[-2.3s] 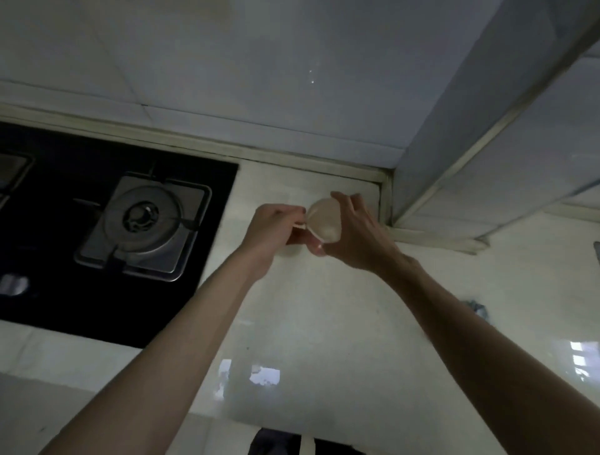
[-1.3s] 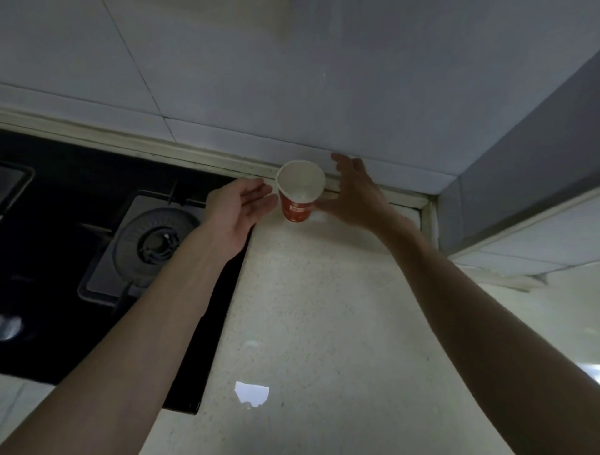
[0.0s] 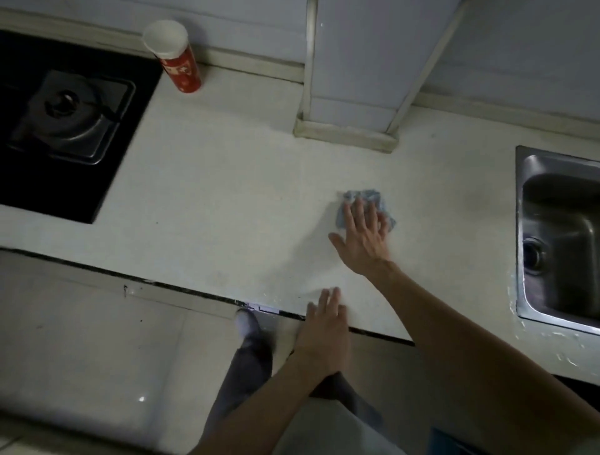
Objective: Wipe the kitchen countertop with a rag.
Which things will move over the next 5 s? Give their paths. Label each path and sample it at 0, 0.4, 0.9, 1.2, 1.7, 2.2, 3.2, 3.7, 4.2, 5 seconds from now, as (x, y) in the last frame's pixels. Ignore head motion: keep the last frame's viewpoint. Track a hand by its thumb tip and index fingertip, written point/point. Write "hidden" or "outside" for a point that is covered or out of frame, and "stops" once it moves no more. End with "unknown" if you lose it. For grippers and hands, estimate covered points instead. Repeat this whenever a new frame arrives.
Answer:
blue-grey rag: (365, 210) (391, 276) (458, 368) (479, 367) (524, 304) (547, 194) (504, 120) (445, 112) (442, 152) (452, 151)
left hand: (341, 325)/(340, 303) (336, 329)/(340, 300) (339, 332)/(337, 309) (390, 357)/(395, 338) (455, 308)/(456, 277) (460, 240)/(453, 216) (454, 242)/(453, 210) (452, 247)/(450, 212) (450, 245)/(449, 213) (416, 236)/(413, 212)
right hand: (332, 233)/(350, 201) (354, 289)/(370, 258) (412, 339)/(434, 316) (433, 340)/(457, 319) (464, 303)/(480, 282) (486, 210)/(496, 191) (452, 135)/(470, 113) (395, 132)/(405, 103) (407, 180)/(398, 146) (415, 181)/(411, 145)

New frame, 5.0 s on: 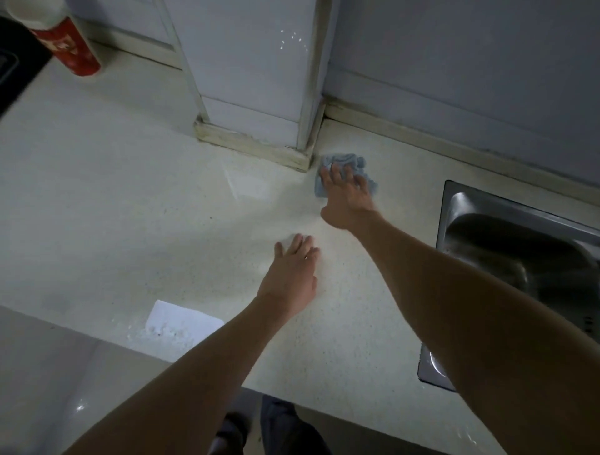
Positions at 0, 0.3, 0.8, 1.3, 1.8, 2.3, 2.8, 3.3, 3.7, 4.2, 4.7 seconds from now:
blue-grey rag: (344, 176) (359, 139) (412, 165) (395, 161) (384, 165) (402, 183) (378, 206) (354, 211) (379, 246) (289, 265) (405, 352)
left hand: (312, 269)/(315, 241) (310, 266)/(316, 238) (312, 270)/(317, 239) (314, 274)/(317, 240) (311, 274)/(317, 240) (318, 292)/(321, 258) (308, 329)/(309, 302) (278, 358)/(281, 323) (275, 359)/(280, 326) (237, 389)/(245, 350) (219, 411)/(234, 373)
right hand: (327, 206)/(325, 164) (345, 166)/(343, 129) (396, 197)/(399, 153) (369, 179)/(385, 142) (371, 195)/(366, 151) (373, 202)/(395, 162) (366, 241)/(362, 193) (323, 232)/(339, 191) (370, 280)/(365, 230) (268, 296)/(271, 248) (369, 372)/(394, 328)

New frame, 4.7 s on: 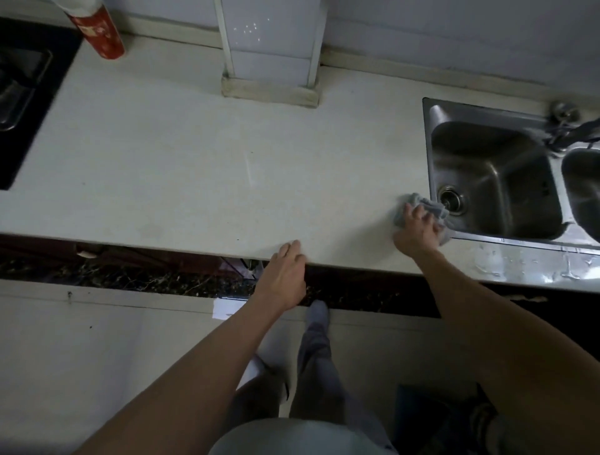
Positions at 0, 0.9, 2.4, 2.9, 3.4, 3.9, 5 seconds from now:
blue-grey rag: (423, 216) (347, 255) (255, 107) (298, 121) (206, 127) (313, 149) (188, 196)
left hand: (300, 278)/(302, 256) (261, 284)/(267, 258) (223, 184)/(231, 165) (218, 182)/(231, 164) (205, 196)/(211, 183) (199, 207)/(208, 193) (154, 276)/(169, 253)
right hand: (400, 238)/(410, 205) (322, 277)/(338, 239) (228, 126)/(241, 96) (285, 143)/(288, 113) (186, 155)/(190, 121) (289, 159)/(309, 137) (186, 231)/(170, 190)

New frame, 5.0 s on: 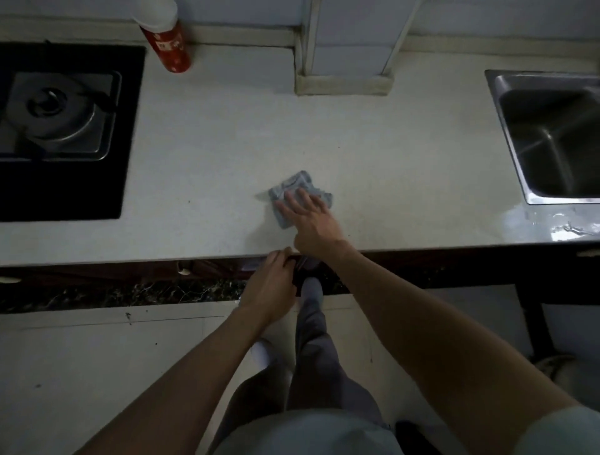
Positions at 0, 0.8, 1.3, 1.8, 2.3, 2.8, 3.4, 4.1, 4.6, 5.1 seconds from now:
blue-grey rag: (298, 199) (290, 243) (279, 219) (282, 120) (273, 67) (271, 53) (265, 63) (252, 69) (222, 54) (224, 96)
left hand: (291, 281)/(294, 257) (255, 282)/(261, 262) (252, 254)/(257, 246) (250, 167)/(253, 145) (252, 129)/(252, 112) (249, 129)/(249, 105) (241, 129)/(249, 106) (235, 131)/(239, 115) (215, 144)/(214, 126) (208, 154)/(211, 137)
right hand: (300, 234)/(280, 196) (265, 269)/(273, 230) (255, 243)/(260, 212) (261, 141)/(266, 114) (258, 79)/(263, 58) (252, 56)/(263, 47) (265, 89)/(254, 65) (258, 96)/(243, 62) (217, 82)/(211, 45) (247, 111)/(213, 93)

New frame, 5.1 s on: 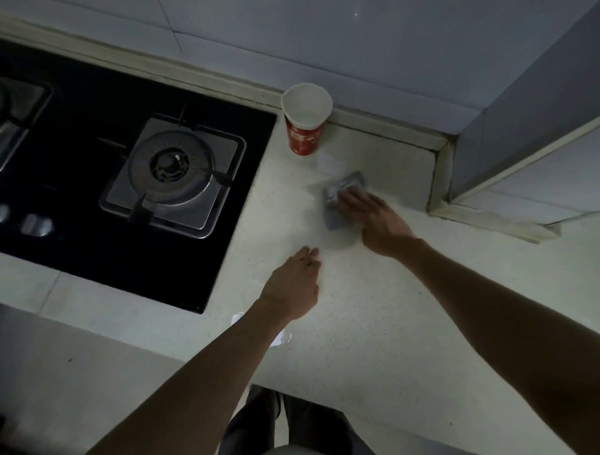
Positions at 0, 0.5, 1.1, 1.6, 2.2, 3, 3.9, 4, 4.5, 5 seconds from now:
blue-grey rag: (347, 199) (340, 189) (392, 218) (271, 257) (310, 268) (205, 346) (365, 403) (336, 392) (247, 276) (416, 324)
left hand: (316, 275)/(322, 249) (285, 289)/(285, 266) (283, 313)/(284, 290) (246, 368)/(256, 343) (198, 379)/(207, 349) (140, 383)/(150, 367) (212, 400)/(221, 385) (216, 403)/(223, 387) (209, 392)/(220, 360) (240, 389)/(252, 380)
right hand: (366, 222)/(336, 195) (328, 221)/(331, 177) (382, 249)/(388, 207) (281, 295)/(261, 258) (282, 296)/(303, 253) (199, 391)/(195, 340) (328, 416)/(365, 391) (298, 400)/(336, 378) (223, 294)/(236, 268) (398, 334)/(409, 314)

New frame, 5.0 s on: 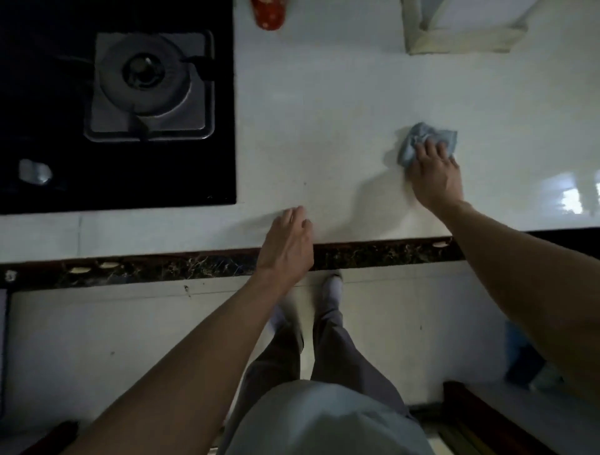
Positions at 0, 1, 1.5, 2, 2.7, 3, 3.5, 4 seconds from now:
blue-grey rag: (427, 147) (319, 197) (401, 168) (375, 49) (330, 2) (305, 41) (273, 156) (260, 176)
left hand: (299, 238)/(305, 236) (276, 247)/(271, 227) (316, 218)/(316, 194) (345, 144)/(337, 114) (336, 132)/(325, 103) (327, 139)/(323, 112) (292, 251)/(289, 227) (274, 258)/(273, 242)
right hand: (416, 158)/(419, 148) (310, 221)/(310, 199) (387, 181)/(393, 165) (366, 62)/(366, 45) (321, 21)/(323, 5) (301, 59)/(293, 44) (271, 177)/(262, 158) (258, 202)/(246, 174)

